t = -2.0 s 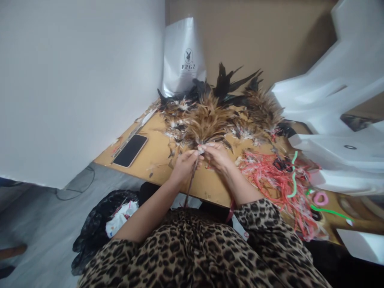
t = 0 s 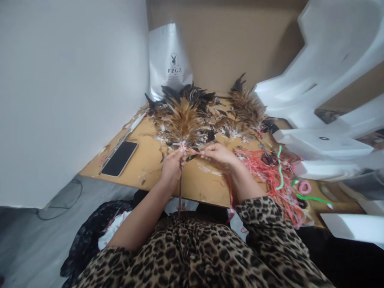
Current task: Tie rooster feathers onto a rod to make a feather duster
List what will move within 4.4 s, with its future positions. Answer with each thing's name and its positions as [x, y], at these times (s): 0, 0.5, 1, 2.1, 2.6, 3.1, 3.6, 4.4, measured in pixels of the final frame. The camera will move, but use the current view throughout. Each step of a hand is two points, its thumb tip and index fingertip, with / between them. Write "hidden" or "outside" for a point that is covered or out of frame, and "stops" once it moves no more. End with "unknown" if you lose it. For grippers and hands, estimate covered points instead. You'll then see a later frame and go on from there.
feather duster on a rod: [183, 122] [187, 104] [190, 104] [192, 107] stops
pink tying string: [198, 153] [211, 158] [211, 158] [211, 158] [211, 158] [211, 158] [211, 158] hidden
small tuft of brown feathers: hidden hidden hidden hidden [248, 125] [246, 120] [204, 118] [199, 121]
left hand: [186, 147]/[185, 152] [189, 129]/[189, 131] [191, 128]/[190, 129] [191, 131]/[192, 130] [190, 132]/[192, 130] [191, 131]/[192, 131] stops
right hand: [200, 152]/[202, 157] [221, 129]/[220, 130] [220, 122]/[221, 126] [225, 123]/[225, 125] [240, 132]/[244, 135] [244, 123]/[247, 126] [204, 124]/[208, 126] [195, 128]/[198, 135]

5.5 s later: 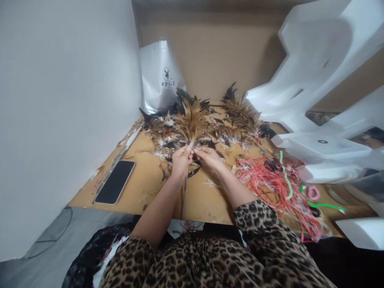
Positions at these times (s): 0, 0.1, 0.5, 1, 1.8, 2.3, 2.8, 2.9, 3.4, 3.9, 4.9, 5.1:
feather duster on a rod: [193, 122] [191, 120] [201, 128] [217, 143] [211, 145] [217, 124] [213, 130] [211, 130] [215, 129] [215, 128] [193, 124] [192, 124]
pink tying string: [196, 150] [194, 150] [193, 154] [205, 157] [204, 157] [204, 157] [204, 157] [203, 157] [205, 155] [209, 156] [216, 154] [216, 154]
left hand: [194, 145]/[193, 151] [192, 145]/[191, 150] [192, 151]/[194, 155] [199, 162]/[200, 158] [180, 167]/[180, 165] [205, 156]/[200, 160] [199, 157]/[199, 155] [198, 157]/[199, 155] [203, 161]/[205, 152] [214, 160]/[213, 158] [191, 151]/[191, 149] [192, 151]/[190, 149]
right hand: [194, 149]/[194, 152] [195, 150]/[195, 153] [194, 156]/[193, 160] [209, 154]/[209, 156] [224, 151]/[222, 151] [202, 159]/[199, 157] [204, 160]/[202, 164] [203, 161]/[202, 165] [206, 154]/[207, 158] [210, 156]/[209, 160] [243, 145]/[246, 144] unknown

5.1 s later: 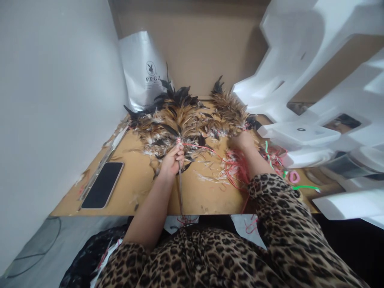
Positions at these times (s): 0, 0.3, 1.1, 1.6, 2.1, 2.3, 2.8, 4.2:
feather duster on a rod: [179, 120] [180, 119] [178, 114] [183, 117] [185, 118] [185, 118] [184, 116] [183, 132]
pink tying string: [205, 148] [205, 148] hidden hidden hidden hidden [180, 146] hidden
small tuft of brown feathers: [231, 128] [226, 129] [187, 129] [185, 133] hidden hidden hidden hidden
left hand: [181, 147]/[179, 145] [181, 147]/[180, 145] [183, 146]/[182, 140] [185, 146]/[185, 142] [186, 146]/[188, 152] [185, 146]/[186, 150] [180, 145]/[181, 146] [156, 165]/[155, 161]

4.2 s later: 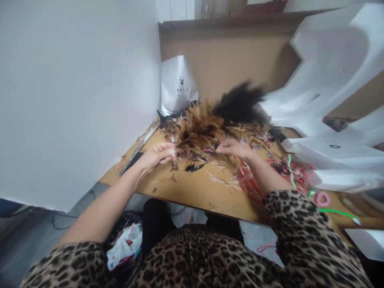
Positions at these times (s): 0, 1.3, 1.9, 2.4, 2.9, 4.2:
feather duster on a rod: [201, 130] [221, 130] [230, 131] [259, 133] [278, 128] [204, 126]
pink tying string: hidden [209, 149] [218, 150] [236, 148] [253, 149] hidden
left hand: [177, 152]/[177, 151] [205, 153]/[209, 147] [206, 150]/[207, 151] unknown

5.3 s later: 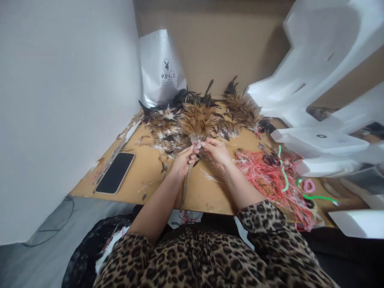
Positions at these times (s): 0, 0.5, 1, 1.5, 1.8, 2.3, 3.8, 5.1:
feather duster on a rod: [198, 121] [201, 123] [200, 125] [201, 120] [204, 119] [209, 117] [200, 117] [191, 115]
pink tying string: hidden hidden hidden hidden hidden hidden [207, 148] [214, 161]
left hand: [195, 147]/[197, 146] [197, 145]/[199, 149] [200, 148]/[199, 152] [197, 146]/[196, 152] [197, 151]/[196, 152] [189, 151]/[191, 140] [198, 147]/[196, 149] [190, 144]/[190, 142]
right hand: [200, 143]/[204, 145] [197, 146]/[201, 147] [197, 147]/[201, 149] [198, 149]/[197, 153] [196, 154]/[195, 159] [192, 151]/[190, 154] [215, 142]/[216, 147] [234, 133]/[233, 135]

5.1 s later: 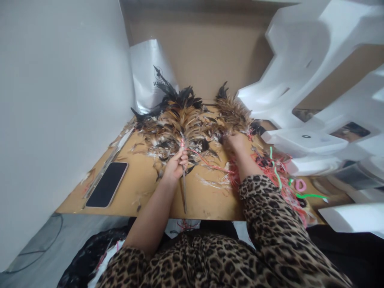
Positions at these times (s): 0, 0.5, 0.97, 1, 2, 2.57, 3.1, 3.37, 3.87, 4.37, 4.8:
feather duster on a rod: [183, 122] [184, 123] [185, 126] [186, 126] [191, 128] [190, 128] [201, 129] [197, 142] [209, 166] [187, 129] [195, 125]
pink tying string: [207, 166] [207, 166] hidden hidden hidden [190, 154] [187, 159] [183, 164] [177, 159] [190, 168] [189, 160]
small tuft of brown feathers: [227, 130] [218, 131] [187, 143] [187, 143] hidden hidden hidden hidden hidden hidden hidden
left hand: [183, 151]/[183, 149] [184, 151]/[184, 150] [187, 152]/[185, 152] [187, 152]/[185, 153] [192, 152]/[191, 156] [191, 151]/[190, 157] [186, 157]/[188, 160] [177, 163]/[180, 165] [172, 174]/[181, 169] [163, 164]/[159, 166] [190, 154]/[184, 155]
right hand: [226, 137]/[226, 139] [221, 136]/[223, 138] [185, 152]/[188, 152] [184, 152]/[188, 153] [188, 148]/[194, 154] [190, 149]/[194, 156] [188, 158]/[192, 164] [189, 162]/[189, 166] [177, 155]/[180, 154] [203, 164]/[204, 162] [187, 159]/[187, 161]

